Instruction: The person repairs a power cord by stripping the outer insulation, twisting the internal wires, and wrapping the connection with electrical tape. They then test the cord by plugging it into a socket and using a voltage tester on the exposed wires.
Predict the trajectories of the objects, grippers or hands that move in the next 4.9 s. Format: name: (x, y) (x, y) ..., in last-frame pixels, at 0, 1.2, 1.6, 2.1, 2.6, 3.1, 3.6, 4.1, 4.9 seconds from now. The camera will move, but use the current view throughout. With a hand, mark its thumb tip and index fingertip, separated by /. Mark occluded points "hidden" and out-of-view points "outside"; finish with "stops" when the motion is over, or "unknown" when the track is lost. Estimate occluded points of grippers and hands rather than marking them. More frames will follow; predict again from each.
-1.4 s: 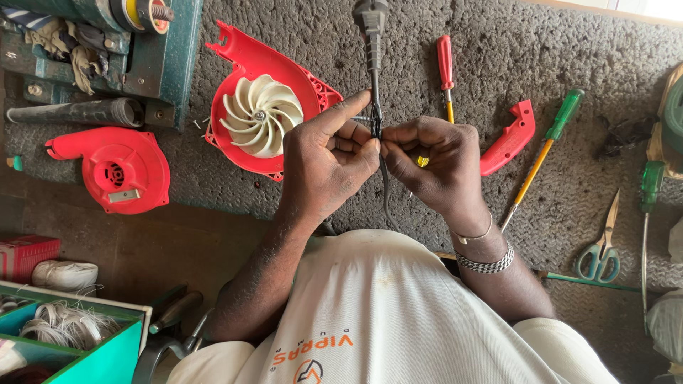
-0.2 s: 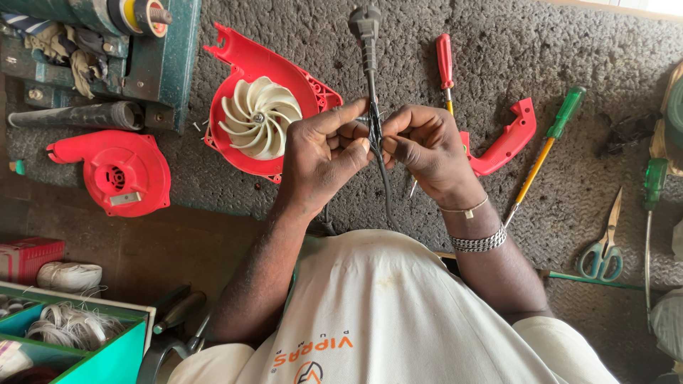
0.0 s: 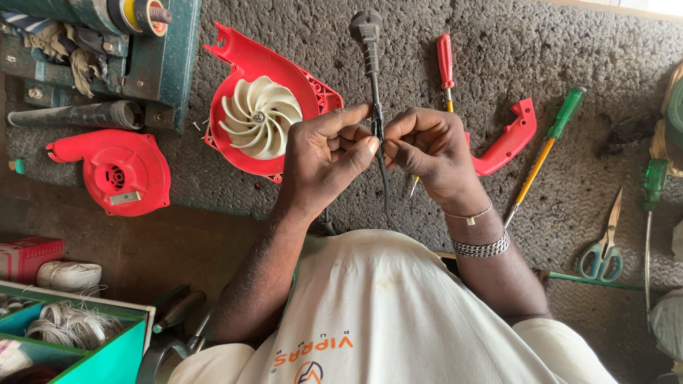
strip of black electrical tape: (377, 128) (385, 142) (382, 135) (385, 134) (381, 132) (378, 129) (382, 129) (381, 139) (381, 142)
left hand: (371, 145)/(370, 107) (372, 147)/(378, 114) (369, 148)/(374, 112) (375, 151)/(380, 116) (377, 143)/(377, 117) (369, 141)/(369, 112) (373, 142)/(373, 118) (373, 140)/(359, 91) (369, 135)/(346, 59)
right hand: (393, 148)/(391, 141) (405, 128)/(395, 124) (404, 131)/(392, 126) (395, 154)/(396, 144) (391, 148)/(391, 143) (390, 141)/(386, 135) (388, 140)/(392, 132) (387, 144)/(395, 141) (391, 146)/(394, 144)

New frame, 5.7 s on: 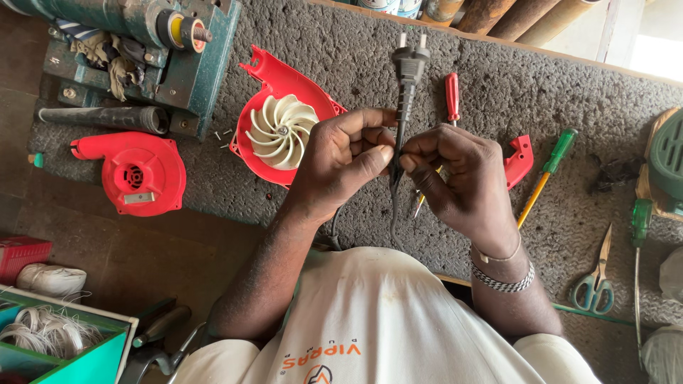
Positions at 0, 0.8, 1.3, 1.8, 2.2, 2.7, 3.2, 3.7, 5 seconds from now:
black power cord with plug: (398, 151) (397, 164) (388, 161) (380, 168) (376, 183) (385, 170) (375, 170) (381, 178) (372, 175)
strip of black electrical tape: (397, 164) (406, 168) (401, 164) (394, 162) (401, 155) (424, 154) (427, 159) (424, 160) (474, 140)
left hand: (388, 153)/(397, 120) (392, 159)/(397, 150) (382, 155)/(387, 151) (375, 168)/(373, 163) (371, 187)/(370, 181) (348, 161)/(353, 145) (361, 164)/(351, 108) (388, 181)/(368, 151) (380, 180)/(366, 171)
right hand: (408, 162)/(412, 157) (414, 141)/(397, 150) (407, 143)/(394, 157) (396, 145)/(387, 160) (409, 135)/(400, 146) (437, 147)/(420, 155) (426, 165)/(422, 157) (418, 159)/(408, 159) (467, 144)/(463, 136)

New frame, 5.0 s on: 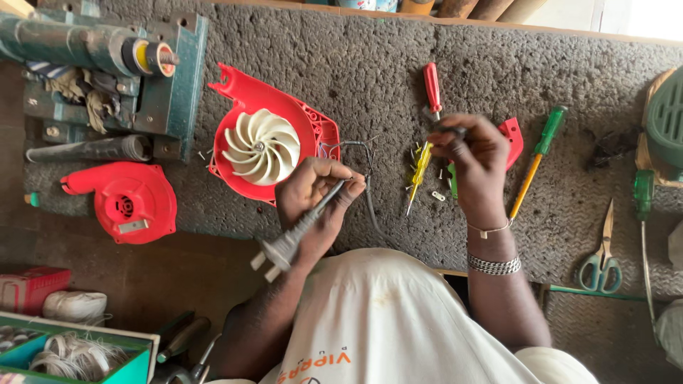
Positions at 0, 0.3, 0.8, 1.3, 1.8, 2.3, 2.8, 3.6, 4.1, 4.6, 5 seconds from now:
black power cord with plug: (350, 179) (350, 179) (362, 166) (371, 162) (374, 160) (379, 165) (375, 166) (380, 174) (379, 175) (374, 170) (376, 176)
strip of black electrical tape: (448, 131) (396, 133) stops
left hand: (359, 183)/(344, 175) (359, 164)/(356, 171) (379, 124)/(362, 127) (372, 147)/(363, 125) (374, 142)/(363, 124) (372, 150)/(373, 115) (365, 150)/(371, 102) (385, 182)/(367, 100) (381, 176)/(373, 111) (381, 174)/(365, 157) (386, 180)/(366, 172)
right hand: (450, 133)/(446, 124) (410, 164)/(407, 152) (380, 184)/(375, 169) (386, 183)/(377, 163) (383, 173)/(384, 164) (399, 160)/(395, 163) (399, 157)/(392, 159) (421, 160)/(423, 154) (387, 193)/(393, 177) (384, 177)/(393, 173) (385, 182)/(381, 174)

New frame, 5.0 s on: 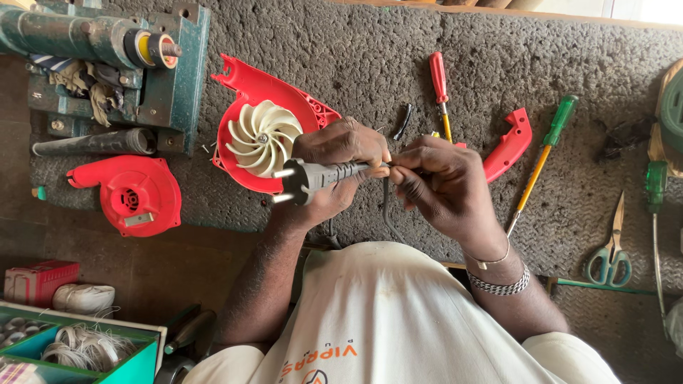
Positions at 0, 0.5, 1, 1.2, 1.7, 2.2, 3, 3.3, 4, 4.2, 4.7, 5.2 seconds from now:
black power cord with plug: (382, 165) (391, 155) (395, 177) (386, 162) (384, 163) (382, 157) (385, 161) (391, 162) (390, 161) (381, 148) (385, 147) (390, 139)
green-handled knife: hidden hidden hidden hidden hidden hidden hidden hidden hidden hidden (461, 165) (488, 149)
left hand: (393, 170)/(372, 161) (393, 162)/(391, 152) (403, 186)/(397, 172) (392, 164)/(386, 158) (387, 150)/(391, 167) (389, 145)/(392, 166) (382, 152)/(384, 168) (392, 157)/(388, 160) (394, 157)/(390, 165) (385, 142)/(383, 149) (380, 154)/(382, 139) (384, 144)/(390, 140)
right hand: (392, 171)/(388, 163) (396, 169)/(402, 164) (435, 127)/(424, 138) (416, 159)/(411, 152) (401, 169)/(394, 172) (395, 175)/(396, 171) (417, 156)/(406, 162) (402, 169)/(401, 165) (427, 174)/(412, 165) (458, 142)/(446, 130) (463, 178)/(476, 180) (486, 149)/(476, 148)

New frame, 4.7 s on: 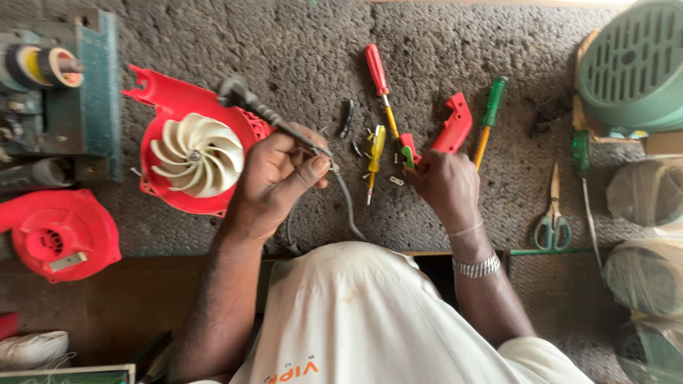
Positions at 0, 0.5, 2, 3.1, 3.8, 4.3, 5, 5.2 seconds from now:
green-handled knife: (409, 159) (428, 143) (385, 163) (383, 175) (381, 182) (389, 183) stops
left hand: (321, 164)/(322, 148) (324, 153)/(331, 147) (321, 146)/(328, 138) (323, 145)/(327, 143) (321, 145)/(326, 143) (323, 148)/(330, 147) stops
right hand: (412, 171)/(425, 172) (427, 143)/(418, 144) (345, 149)/(354, 142) (340, 153)/(351, 150) (343, 158)/(350, 156) (350, 158)/(360, 160) stops

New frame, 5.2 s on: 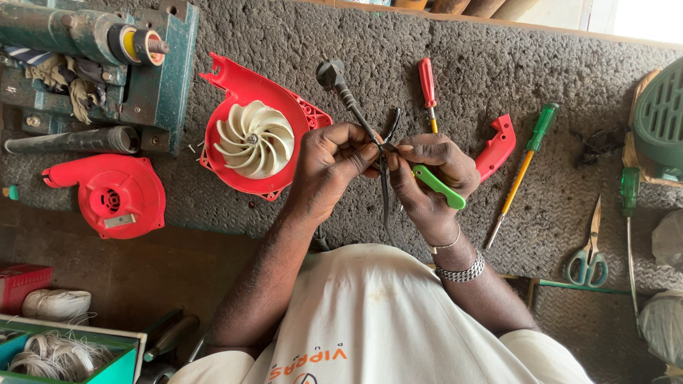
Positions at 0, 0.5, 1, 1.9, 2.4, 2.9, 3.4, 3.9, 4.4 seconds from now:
green-handled knife: (433, 182) (425, 192) (428, 192) (407, 205) stops
left hand: (374, 146)/(379, 146) (372, 145)/(378, 144) (370, 146)/(376, 145) (378, 150)/(387, 123) (378, 154)/(391, 133) (377, 163)/(389, 138) (372, 165)/(389, 141) (368, 162)/(389, 149) (376, 143)/(379, 136)
right hand: (394, 157)/(406, 157) (390, 159)/(400, 161) (393, 161)/(404, 167) (388, 160)/(389, 154) (398, 159)/(391, 154) (391, 162)/(391, 159) (386, 165)/(387, 159) (393, 163)/(387, 156) (391, 149)/(388, 150)

